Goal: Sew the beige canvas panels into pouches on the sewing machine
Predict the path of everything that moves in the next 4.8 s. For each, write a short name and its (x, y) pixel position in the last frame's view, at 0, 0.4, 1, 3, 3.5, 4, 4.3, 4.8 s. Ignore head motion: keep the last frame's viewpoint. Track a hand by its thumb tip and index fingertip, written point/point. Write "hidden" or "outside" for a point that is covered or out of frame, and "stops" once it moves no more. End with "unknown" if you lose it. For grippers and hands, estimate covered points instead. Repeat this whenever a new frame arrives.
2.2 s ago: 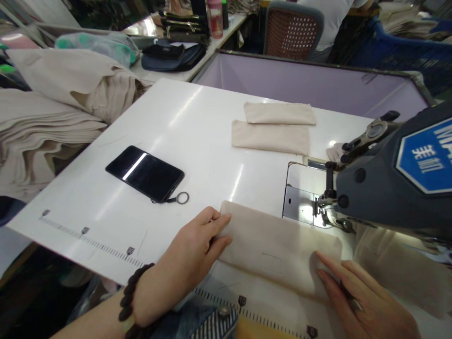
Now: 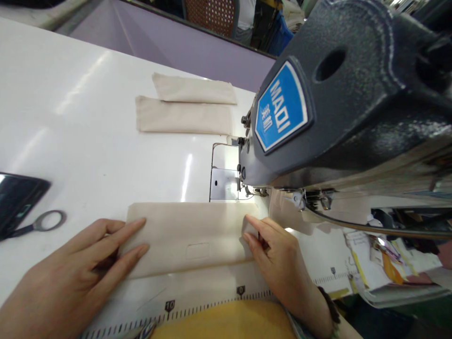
folded beige canvas panel: (194, 237) (193, 236) (199, 241) (202, 210) (215, 191) (224, 181) (226, 180) (228, 178)
right hand: (251, 232)/(242, 221) (251, 229)/(246, 223) (233, 239)/(216, 224) unknown

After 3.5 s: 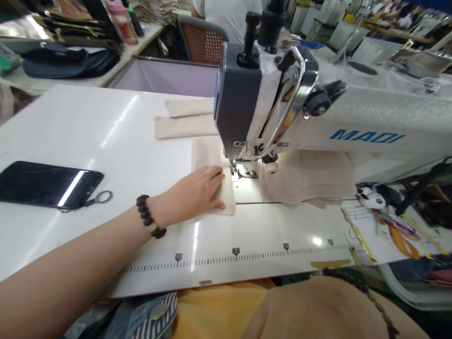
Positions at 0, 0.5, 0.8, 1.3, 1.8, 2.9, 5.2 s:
folded beige canvas panel: (212, 175) (219, 168) (220, 165) (221, 164) (220, 163) (219, 164) (190, 165)
left hand: (225, 204)/(224, 181) (228, 194)/(229, 176) (228, 193)/(230, 174) stops

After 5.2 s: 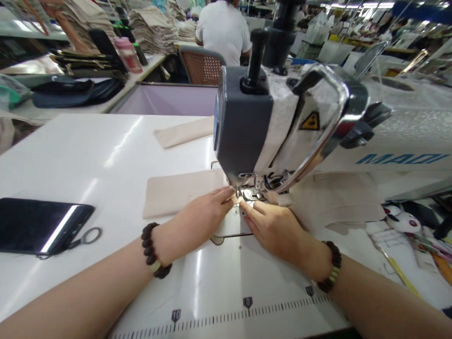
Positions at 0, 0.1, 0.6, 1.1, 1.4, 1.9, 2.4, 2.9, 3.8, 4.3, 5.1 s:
folded beige canvas panel: (189, 191) (191, 189) (191, 185) (181, 188) (185, 198) (216, 214) (221, 193) (221, 191) (222, 193) (219, 184) (218, 175)
right hand: (245, 215)/(239, 203) (245, 215)/(240, 205) (244, 215)/(241, 207) (246, 217)/(240, 208) (247, 219)/(241, 210) (248, 223)/(245, 221) (248, 225)/(246, 226) (248, 220)/(244, 220) (246, 233)/(245, 231) (244, 219)/(239, 208) (243, 217)/(241, 212)

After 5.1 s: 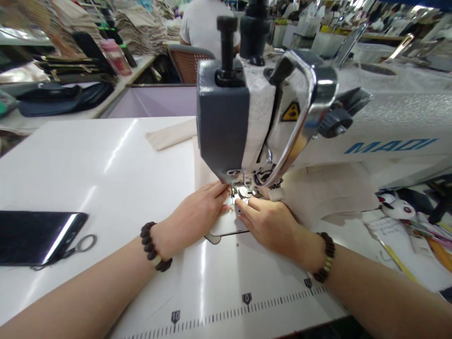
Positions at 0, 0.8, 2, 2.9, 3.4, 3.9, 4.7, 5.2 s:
folded beige canvas panel: (212, 174) (183, 224) (186, 189) (174, 148) stops
beige canvas panel with stitched patch: (328, 190) (328, 190) (328, 190) (328, 190) (328, 190) (314, 192) (301, 322) (218, 305)
left hand: (232, 204)/(234, 194) (232, 240)/(231, 240) (224, 201)/(236, 201) (209, 196)/(212, 187) (219, 202)/(222, 197) (225, 209)/(227, 203) outside (156, 295)/(183, 283)
right hand: (239, 214)/(238, 209) (250, 223)/(244, 226) (249, 216)/(237, 206) (247, 214)/(236, 204) (299, 212)/(296, 216) (308, 206)/(305, 215) outside outside/(242, 330)

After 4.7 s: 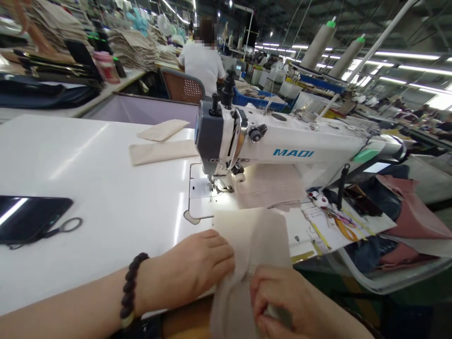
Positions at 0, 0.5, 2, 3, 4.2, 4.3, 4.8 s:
beige canvas panel with stitched patch: (251, 259) (193, 265) (186, 229) (184, 231) (181, 226) (181, 227) (188, 224)
left hand: (230, 271)/(242, 274) (144, 258)/(166, 251) (135, 246)/(154, 225) (135, 233)/(149, 223) (140, 232)/(149, 224) (141, 233)/(148, 225) (156, 230)/(178, 221)
right hand: (264, 311)/(255, 327) (240, 296)/(212, 279) (223, 227)/(217, 220) (219, 225)/(218, 219) (221, 222)/(214, 217) (221, 221)/(214, 218) (218, 217)/(214, 210)

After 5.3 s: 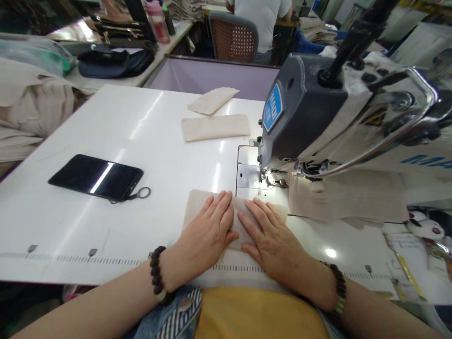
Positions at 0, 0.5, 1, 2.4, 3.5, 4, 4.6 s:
beige canvas panel with stitched patch: (235, 221) (229, 220) (239, 184) (249, 173) stops
left hand: (235, 230)/(234, 207) (198, 216)/(189, 185) (238, 183)/(242, 176) (256, 186)/(253, 183) (266, 201)/(261, 203) (268, 205)/(264, 208) (267, 209)/(264, 209)
right hand: (240, 244)/(238, 215) (239, 244)/(237, 215) (268, 214)/(256, 208) (274, 202)/(263, 195) (274, 218)/(262, 208) (269, 222)/(262, 214) (269, 223)/(263, 215)

